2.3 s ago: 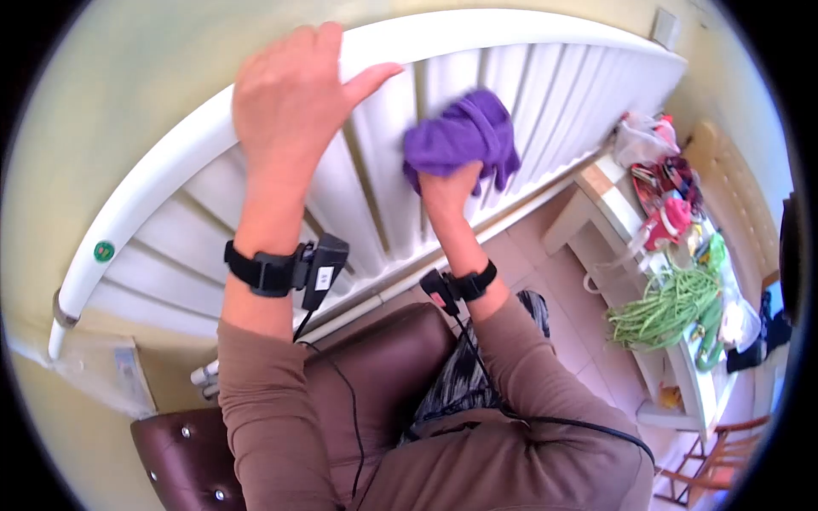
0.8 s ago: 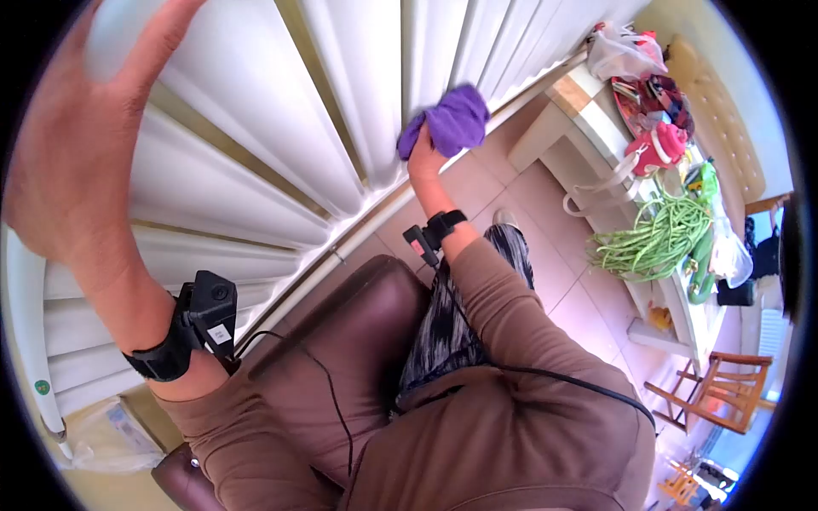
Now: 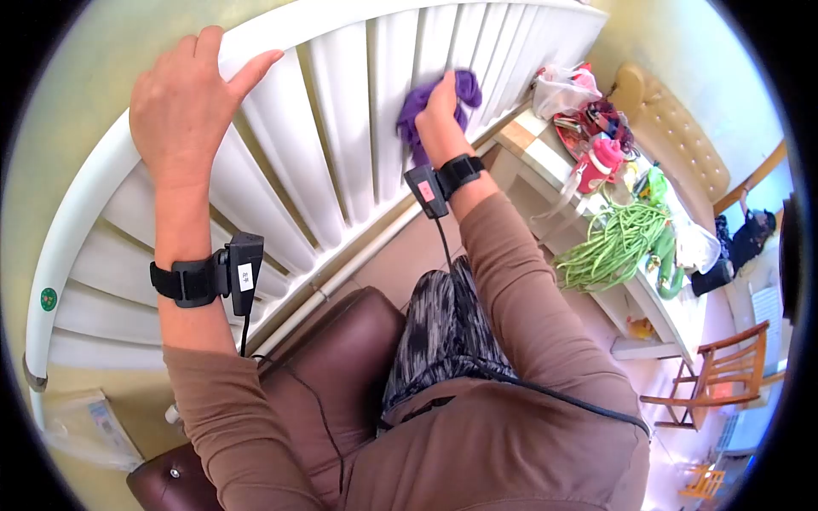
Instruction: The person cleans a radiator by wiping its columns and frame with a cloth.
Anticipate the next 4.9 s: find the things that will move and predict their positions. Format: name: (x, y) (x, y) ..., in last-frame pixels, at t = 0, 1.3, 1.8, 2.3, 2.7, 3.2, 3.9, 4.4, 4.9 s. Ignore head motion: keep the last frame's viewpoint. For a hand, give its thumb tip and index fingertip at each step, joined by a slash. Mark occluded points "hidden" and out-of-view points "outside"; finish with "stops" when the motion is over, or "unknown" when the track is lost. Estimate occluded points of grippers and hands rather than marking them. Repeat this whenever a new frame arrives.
purple cloth: (435, 105) (460, 93) (483, 58) (457, 150) (473, 103) (509, 54) (467, 147) (528, 16) outside
left hand: (261, 54)/(212, 43) (262, 56)/(217, 41) (236, 64)/(202, 40) (235, 62)/(205, 37) (248, 58)/(210, 38) (196, 81)/(188, 52) (209, 75)/(182, 51) (242, 59)/(212, 35) (254, 60)/(212, 39)
right hand: (448, 71)/(433, 81) (477, 59)/(461, 65) (475, 40)/(478, 45) (461, 127)/(459, 140) (485, 73)/(472, 84) (497, 41)/(505, 44) (484, 118)/(474, 130) outside/(530, 7) (403, 14)/outside

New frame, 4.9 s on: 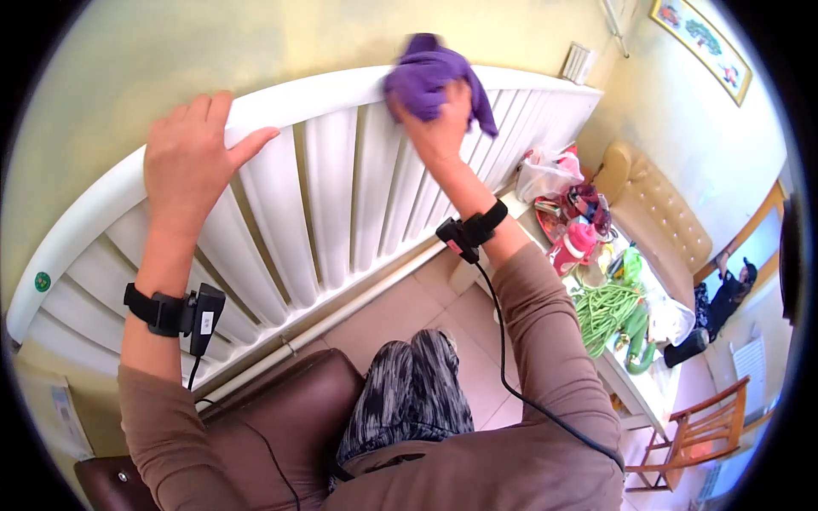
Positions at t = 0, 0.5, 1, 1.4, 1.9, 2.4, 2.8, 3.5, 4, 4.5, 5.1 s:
purple cloth: (435, 79) (416, 60) (155, 146) (95, 195) (320, 133) (425, 166) (393, 254) (396, 187) (374, 238) (365, 281) (351, 216)
left hand: (256, 131)/(224, 101) (246, 146)/(217, 115) unknown
right hand: (394, 101)/(422, 75) (396, 63)/(404, 49) (152, 195)/(136, 152) (75, 286)/(46, 277) (319, 131)/(313, 88) (400, 163)/(422, 153) (382, 249)/(391, 243) (415, 134)/(404, 128) (353, 236)/(368, 222) (354, 277)/(373, 266) (349, 182)/(354, 166)

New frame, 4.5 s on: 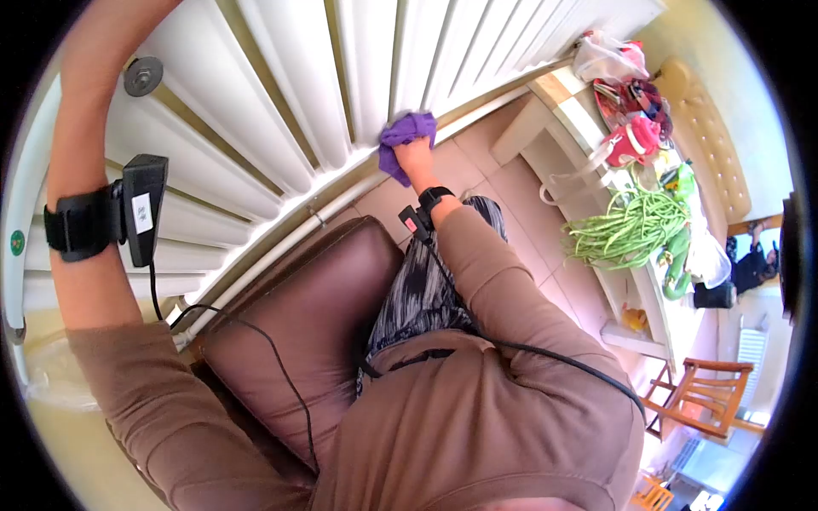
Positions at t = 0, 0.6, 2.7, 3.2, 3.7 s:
purple cloth: (405, 141) (398, 47) hidden hidden (335, 144)
right hand: (392, 135)/(414, 124) (397, 1)/outside unknown

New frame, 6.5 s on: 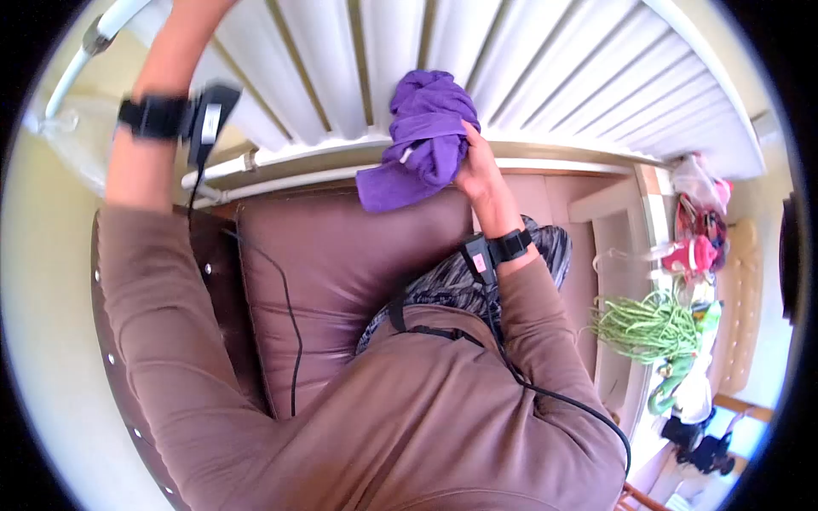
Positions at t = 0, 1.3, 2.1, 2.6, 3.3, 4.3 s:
purple cloth: (422, 138) (175, 41) (257, 140) (284, 153) outside (357, 51)
right hand: (457, 116)/(433, 114) outside outside outside outside outside

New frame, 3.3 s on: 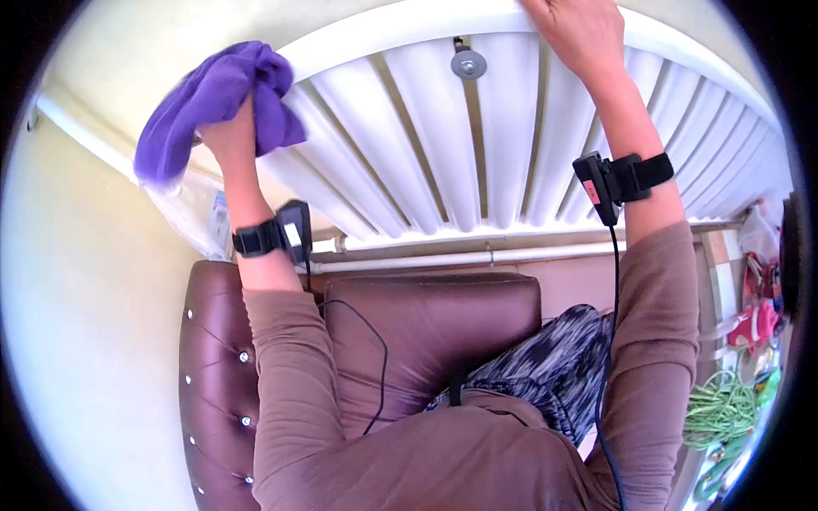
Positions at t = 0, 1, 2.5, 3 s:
purple cloth: (224, 102) (415, 174) (334, 198) (339, 324)
left hand: (247, 74)/(220, 68) (448, 151)/(420, 118) (361, 175)/(364, 162) (350, 330)/(346, 320)
right hand: outside/(544, 5) outside/(542, 4) outside/(544, 0) outside

